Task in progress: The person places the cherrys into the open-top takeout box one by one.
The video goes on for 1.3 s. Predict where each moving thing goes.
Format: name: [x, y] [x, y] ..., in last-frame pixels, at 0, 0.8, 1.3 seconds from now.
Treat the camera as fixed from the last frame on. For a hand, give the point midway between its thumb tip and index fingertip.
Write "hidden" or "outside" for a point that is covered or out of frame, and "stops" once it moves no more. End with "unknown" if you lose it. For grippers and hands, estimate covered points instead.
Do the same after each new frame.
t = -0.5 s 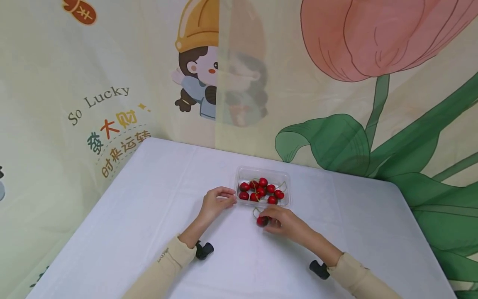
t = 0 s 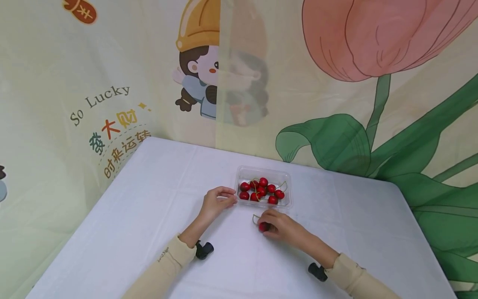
red cherry with stem: [264, 227] [265, 218] [274, 185]
right hand: [260, 231] [263, 222] [271, 187]

